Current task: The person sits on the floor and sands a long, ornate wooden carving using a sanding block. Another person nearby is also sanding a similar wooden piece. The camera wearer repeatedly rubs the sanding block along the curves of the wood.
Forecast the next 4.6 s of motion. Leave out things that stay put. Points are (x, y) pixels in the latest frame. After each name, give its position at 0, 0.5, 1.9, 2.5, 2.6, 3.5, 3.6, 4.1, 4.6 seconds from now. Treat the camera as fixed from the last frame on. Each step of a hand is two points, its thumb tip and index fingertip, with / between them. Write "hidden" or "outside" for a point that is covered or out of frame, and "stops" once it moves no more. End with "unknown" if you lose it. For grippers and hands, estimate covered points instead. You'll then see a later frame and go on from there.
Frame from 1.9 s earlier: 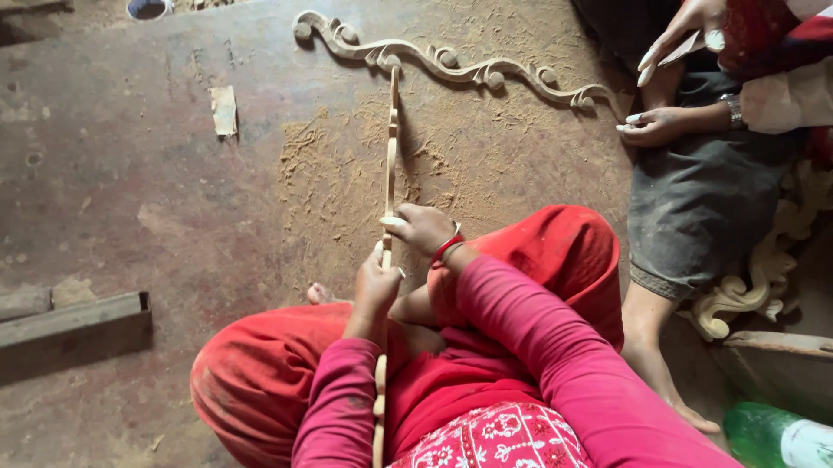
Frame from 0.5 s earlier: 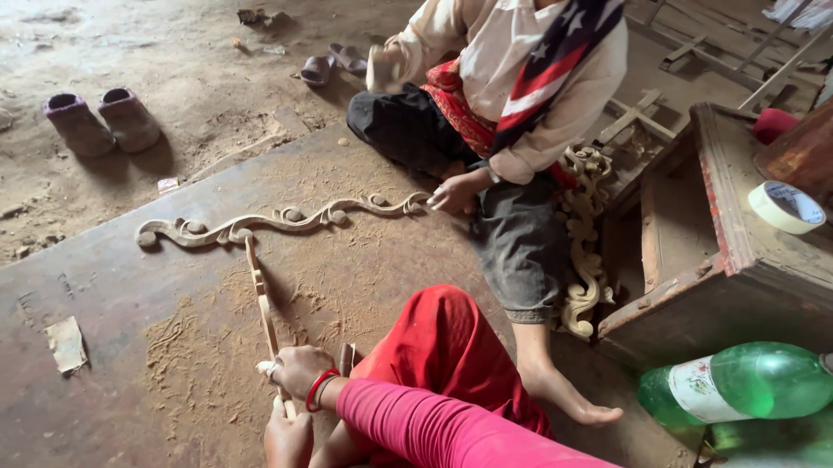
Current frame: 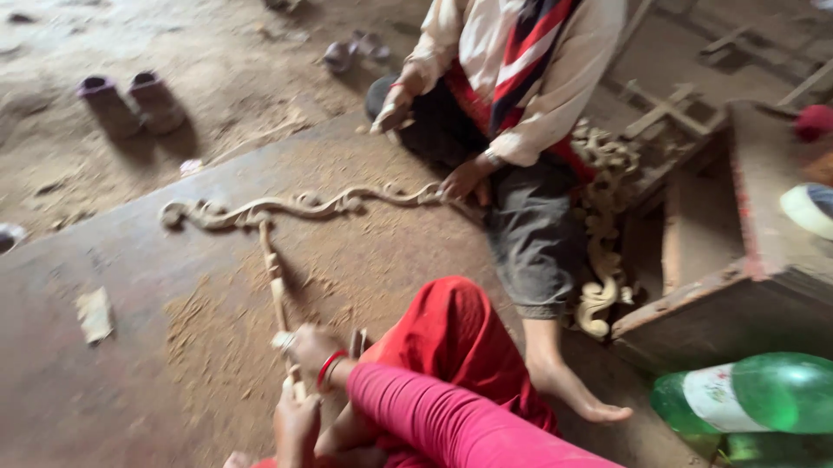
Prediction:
long carved wooden scroll strip: (290, 364) (277, 411) (275, 383) (277, 392) (283, 395) (275, 388) (280, 395) (282, 390) (275, 386)
folded brown sandpaper piece: hidden (274, 390) (306, 360) (271, 382) (272, 381) (273, 376) (264, 386) (274, 376) (283, 366)
left hand: (318, 393)/(300, 367) (297, 438)/(280, 407) (291, 409)/(285, 390) (295, 416)/(290, 401) (298, 416)/(294, 401) (295, 416)/(293, 403) stops
right hand: (283, 334)/(294, 342) (272, 374)/(276, 368) (304, 372)/(294, 363) (269, 380)/(262, 381) (271, 374)/(262, 377) (275, 368)/(260, 378) (270, 374)/(260, 389) (272, 367)/(265, 375) (285, 366)/(291, 351)

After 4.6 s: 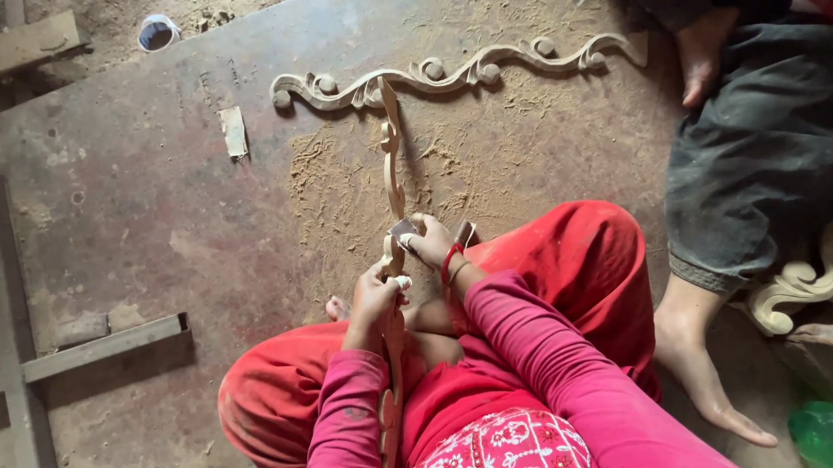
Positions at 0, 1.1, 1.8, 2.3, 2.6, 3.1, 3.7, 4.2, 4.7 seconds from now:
folded brown sandpaper piece: (402, 231) (404, 217) (407, 233) (407, 235) (407, 236) (412, 220) (418, 199) (405, 230) (397, 203)
right hand: (405, 233)/(413, 218) (394, 230)/(401, 230) (391, 226)/(398, 227) (393, 223)/(402, 222) (392, 226)/(395, 223) (397, 222)/(406, 222) (411, 204)/(417, 201) (397, 226)/(404, 224) (395, 214)/(398, 211)

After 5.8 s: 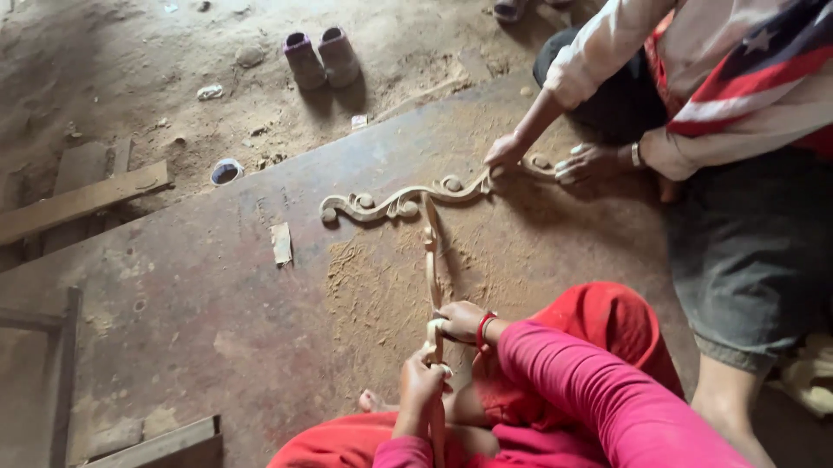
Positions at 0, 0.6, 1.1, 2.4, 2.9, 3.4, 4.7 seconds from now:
long carved wooden scroll strip: (433, 338) (430, 326) (422, 332) (423, 329) (426, 328) (422, 331) (436, 301)
folded brown sandpaper piece: (440, 319) (441, 306) (442, 295) (429, 313) (428, 302) (449, 293) hidden
left hand: (444, 364)/(447, 349) (433, 357)/(440, 347) (431, 357)/(432, 344) (431, 356)/(434, 344) (434, 356)/(435, 344) (424, 359)/(424, 343) (448, 344)/(448, 332)
right hand: (431, 313)/(433, 310) (432, 304)/(435, 298) (437, 305)/(438, 301) (420, 311)/(426, 311) (421, 312)/(429, 316) (442, 296)/(448, 292) (434, 318)/(427, 316)

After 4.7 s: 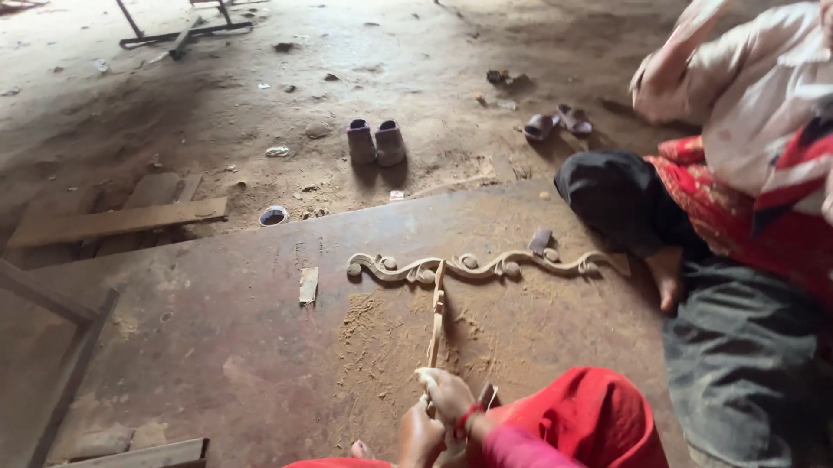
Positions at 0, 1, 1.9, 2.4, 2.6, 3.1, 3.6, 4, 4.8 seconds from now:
long carved wooden scroll strip: (431, 364) (433, 368) (426, 379) (430, 366) (420, 375) (430, 373) (424, 371) (425, 388) (428, 359)
folded brown sandpaper piece: hidden (421, 373) (420, 378) (414, 366) (411, 361) (429, 364) (471, 347) (462, 345) (425, 346)
left hand: (435, 411)/(437, 399) (436, 415)/(443, 400) (430, 416)/(435, 400) (436, 398)/(438, 394) (429, 402)/(433, 386) (435, 401)/(437, 389) (418, 409)/(425, 395) (411, 429)/(422, 408) (436, 389)/(436, 373)
right hand: (426, 381)/(420, 378) (430, 367)/(415, 377) (422, 356)/(409, 364) (426, 348)/(423, 360) (417, 352)/(409, 364) (433, 351)/(419, 355) (486, 346)/(466, 338) (480, 350)/(461, 342) (430, 348)/(420, 352)

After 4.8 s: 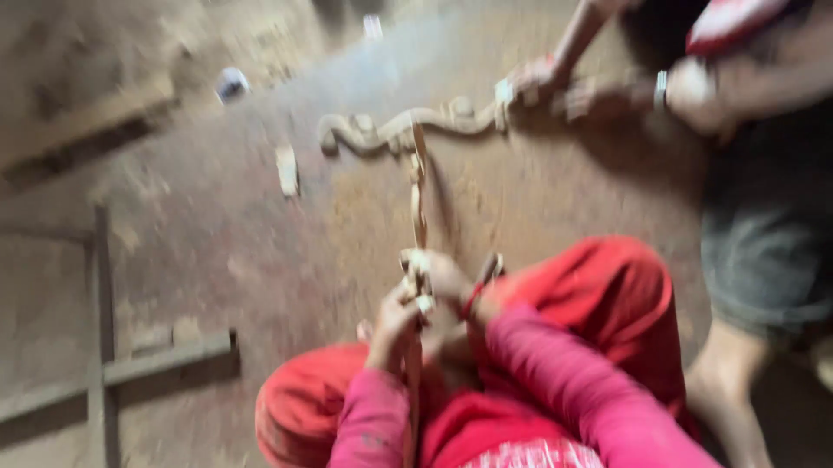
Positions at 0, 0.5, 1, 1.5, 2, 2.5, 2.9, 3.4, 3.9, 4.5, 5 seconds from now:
long carved wooden scroll strip: (415, 276) (419, 275) (429, 268) (427, 268) (400, 273) (353, 290) (365, 298) (363, 291) (360, 308) (391, 282) (413, 274)
folded brown sandpaper piece: (409, 264) (414, 269) (420, 274) (426, 280) (405, 288) (379, 297) (376, 280) (372, 279) (373, 301) (437, 329) (442, 315)
left hand: (427, 305)/(426, 288) (433, 311)/(433, 296) (449, 303)/(447, 295) (444, 309)/(445, 292) (425, 310)/(416, 286) (362, 290)/(377, 284) (345, 274)/(356, 269) (349, 272)/(361, 269) (351, 274)/(370, 274) (403, 268)/(410, 268) (423, 273)/(425, 275)
right hand: (413, 266)/(405, 270) (408, 286)/(404, 279) (421, 280)/(412, 277) (427, 271)/(412, 278) (408, 282)/(403, 272) (375, 297)/(366, 285) (384, 270)/(374, 263) (382, 283)/(373, 269) (382, 307)/(374, 314) (405, 291)/(405, 312) (421, 291)/(416, 295)

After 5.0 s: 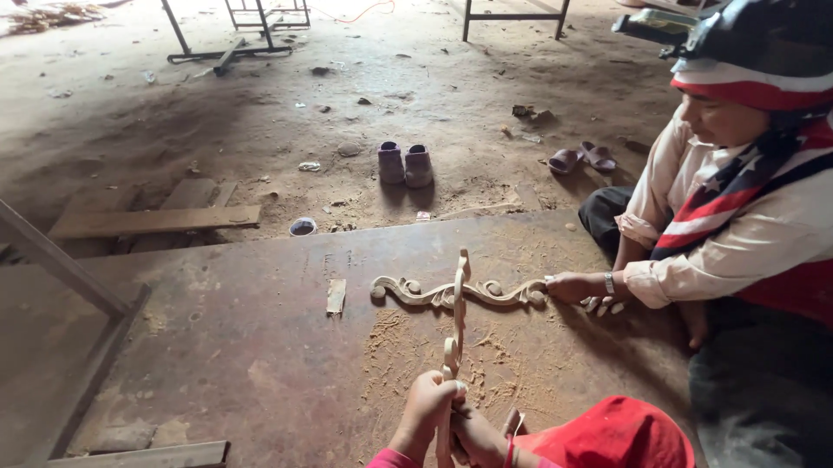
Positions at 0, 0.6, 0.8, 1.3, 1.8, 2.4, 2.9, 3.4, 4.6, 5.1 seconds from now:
long carved wooden scroll strip: (448, 383) (439, 385) (434, 395) (424, 397) (427, 395) (424, 401) (424, 408) (433, 409) (416, 428) (409, 437)
folded brown sandpaper piece: (458, 436) (455, 437) (448, 436) (444, 436) (441, 409) (436, 442) (450, 461) (445, 461) (437, 455) (434, 448)
left hand: (457, 384)/(457, 388) (447, 385)/(446, 387) (446, 385)/(440, 391) (438, 378)/(435, 383) (438, 383)/(438, 388) (437, 386)/(439, 392) (432, 394)/(436, 387) (442, 401)/(435, 398) (410, 388)/(426, 403) (401, 396)/(426, 408)
right hand: (444, 406)/(436, 410) (441, 405)/(436, 422) (439, 408)/(432, 418) (426, 401)/(420, 405) (426, 402)/(422, 397) (426, 409)/(422, 409) (429, 411)/(424, 427) (430, 418)/(421, 428) (430, 416)/(420, 422) (427, 409)/(421, 417)

